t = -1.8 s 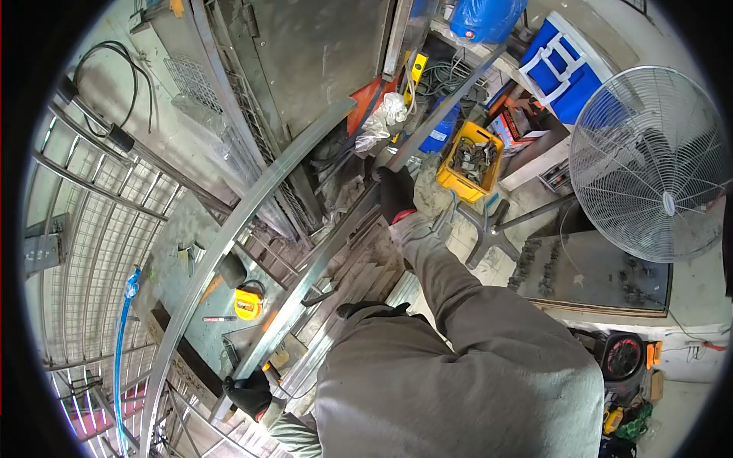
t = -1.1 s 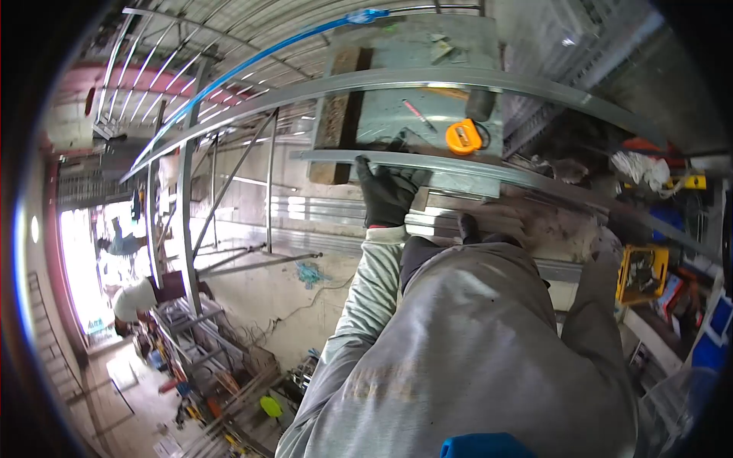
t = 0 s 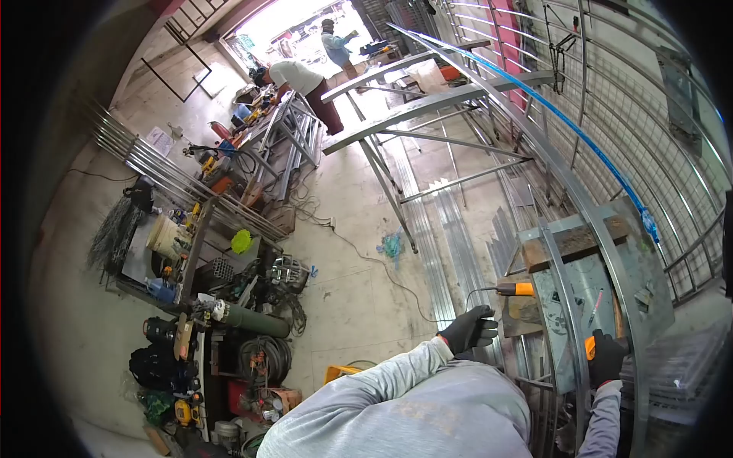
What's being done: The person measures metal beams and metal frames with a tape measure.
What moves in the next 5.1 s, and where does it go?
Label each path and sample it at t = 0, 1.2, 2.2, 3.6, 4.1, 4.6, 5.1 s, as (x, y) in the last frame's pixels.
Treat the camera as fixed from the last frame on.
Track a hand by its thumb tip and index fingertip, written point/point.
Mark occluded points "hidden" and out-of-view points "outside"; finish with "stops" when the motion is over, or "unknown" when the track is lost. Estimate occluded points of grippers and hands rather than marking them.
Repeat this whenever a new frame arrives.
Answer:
orange tape measure: (591, 347) (524, 351) (468, 344) (432, 216) (468, 224) (546, 419) (553, 303)
left hand: (486, 307)/(494, 314) (524, 365)/(552, 316) (492, 352)/(489, 348) (420, 237)/(423, 239) (477, 240)/(473, 244) (478, 205)/(474, 198) (563, 315)/(560, 315)
right hand: (592, 352)/(598, 332) (543, 365)/(545, 352) (636, 394)/(640, 383) outside (557, 384)/(554, 372) outside outside

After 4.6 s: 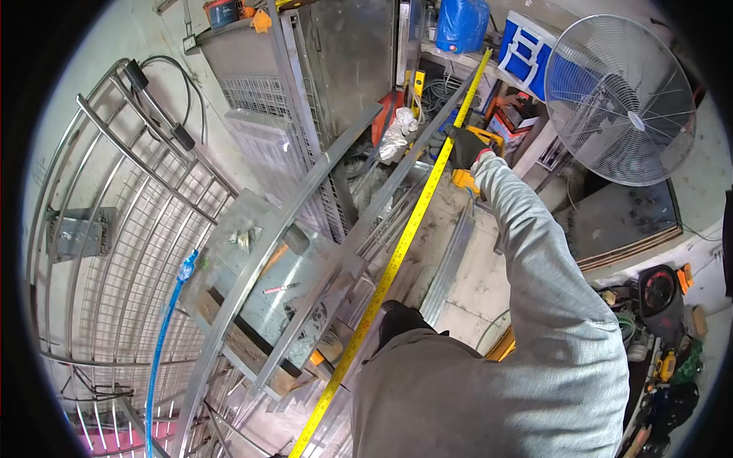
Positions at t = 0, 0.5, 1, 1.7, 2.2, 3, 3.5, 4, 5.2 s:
orange tape measure: (395, 263) (311, 354) (324, 313) (322, 309) (324, 311) (322, 309) (321, 309) (316, 321) (237, 426)
left hand: outside (310, 330)/(312, 334) (323, 290)/(326, 293) (323, 284)/(326, 290) (324, 296)/(326, 297) (324, 288)/(327, 291) (323, 286)/(326, 291) (324, 275)/(326, 288) (249, 407)/(252, 402)
right hand: (432, 130)/(424, 137) (432, 113)/(426, 120) (434, 109)/(424, 116) (436, 108)/(427, 115) (436, 108)/(427, 115) (438, 107)/(427, 116) (435, 107)/(427, 116) (431, 130)/(431, 123) (272, 375)/(247, 362)

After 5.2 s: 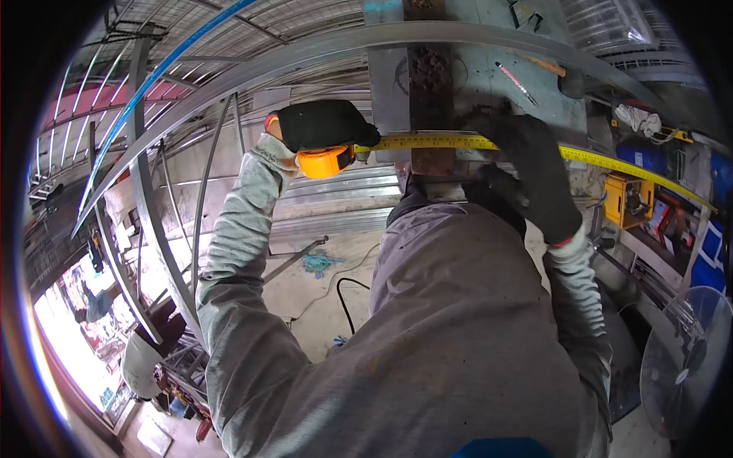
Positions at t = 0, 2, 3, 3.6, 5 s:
orange tape measure: (324, 161) (351, 223) (315, 231) (311, 232) (566, 123)
left hand: (360, 145)/(368, 142) (378, 199)/(395, 194) (327, 220)/(343, 223) (327, 219)/(341, 220) (487, 158)/(489, 119)
right hand: (490, 170)/(489, 126) (668, 213)/(666, 196) (653, 190)/(644, 182) (660, 195)/(649, 194) (559, 143)/(578, 106)

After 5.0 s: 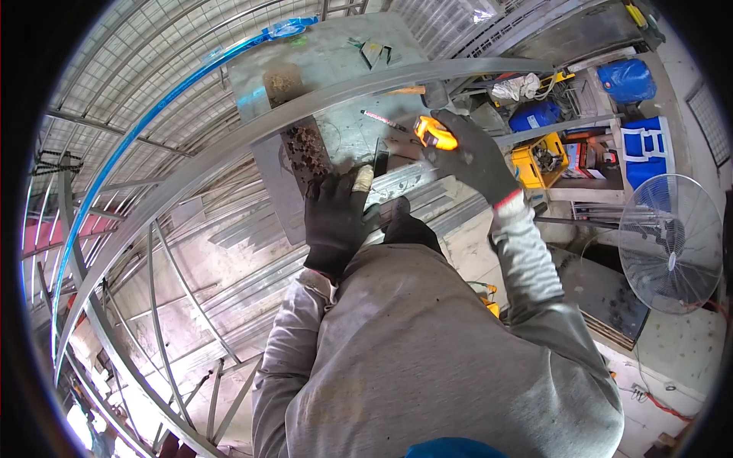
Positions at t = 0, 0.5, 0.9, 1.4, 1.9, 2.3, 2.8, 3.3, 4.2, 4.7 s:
short rectangular steel beam: (504, 141) (504, 141) (486, 148) (509, 156) (506, 170) (501, 172) (508, 170) (507, 168) (494, 172) (490, 173)
orange tape measure: (435, 134) (400, 106) stops
left hand: (375, 202)/(363, 169) (369, 194)/(358, 169) (328, 283)/(321, 277) (428, 198)/(423, 192) (384, 244)/(352, 252) (337, 241)/(288, 261) (353, 244)/(303, 260) (352, 238)/(309, 241) (304, 234)/(304, 230) (299, 244)/(300, 240)
right hand: (429, 157)/(433, 116) (416, 121)/(411, 96) (488, 152)/(475, 128) (492, 157)/(478, 145) (491, 163)/(479, 144) (490, 162)/(476, 143) (485, 156)/(466, 141) (484, 156)/(469, 142) (491, 163)/(479, 147) (489, 168)/(478, 145)

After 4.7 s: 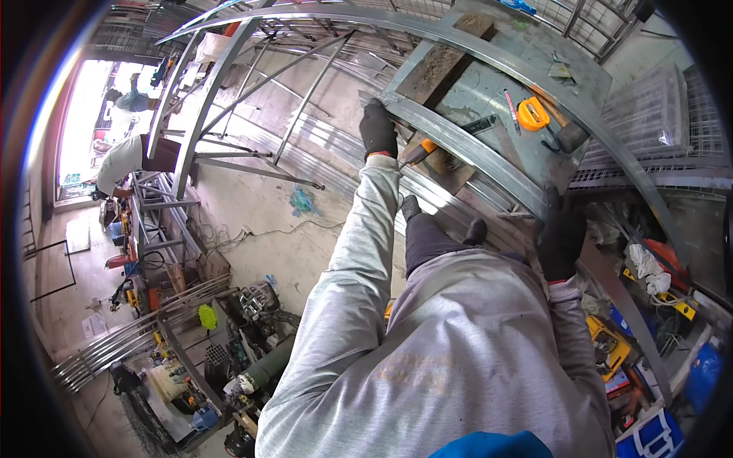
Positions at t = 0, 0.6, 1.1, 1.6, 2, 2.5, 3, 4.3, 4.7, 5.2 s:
short rectangular steel beam: (528, 192) (482, 159) (487, 163) (490, 164) (489, 164) (474, 145) (488, 162) (488, 163) (490, 162) (497, 167)
left hand: (373, 101)/(380, 107) (476, 108)/(471, 115) (474, 112)/(468, 113) (475, 115)/(469, 112) (474, 113)/(467, 110) (474, 113)/(467, 110) (474, 112)/(468, 111) (478, 113)/(472, 111) stops
right hand: (544, 221)/(553, 187) (506, 190)/(510, 155) (509, 198)/(518, 165) stops

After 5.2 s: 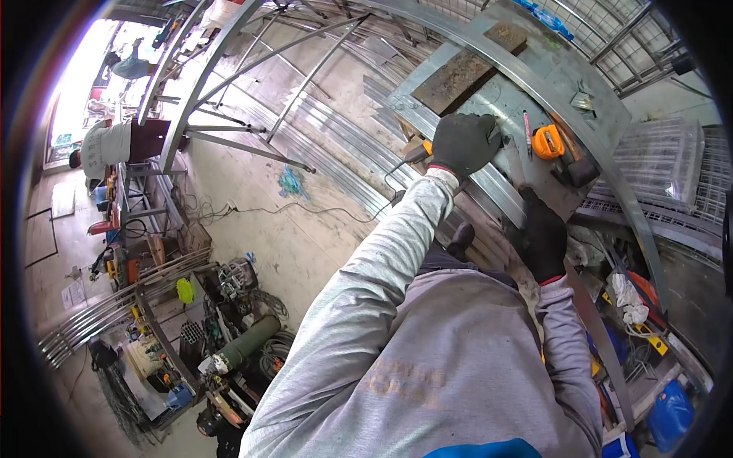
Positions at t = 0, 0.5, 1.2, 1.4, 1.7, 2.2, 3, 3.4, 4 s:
short rectangular steel beam: (505, 196) (504, 197) (505, 197) (505, 196) (501, 195) (511, 181) (510, 193) (515, 186) (521, 186)
left hand: (499, 135)/(489, 130) (499, 135)/(488, 131) (501, 136)/(488, 132) (503, 140)/(488, 136) (505, 141)/(488, 136) (514, 115)/(508, 115) (520, 141)/(506, 143) (520, 138)/(509, 141) (519, 139)/(512, 140)
right hand: (510, 223)/(525, 190) (509, 223)/(524, 191) (507, 218)/(526, 186) (508, 219)/(526, 187) (521, 228)/(525, 190) (530, 224)/(522, 184) (524, 210)/(521, 204) (520, 210)/(528, 187) (536, 219)/(540, 186)

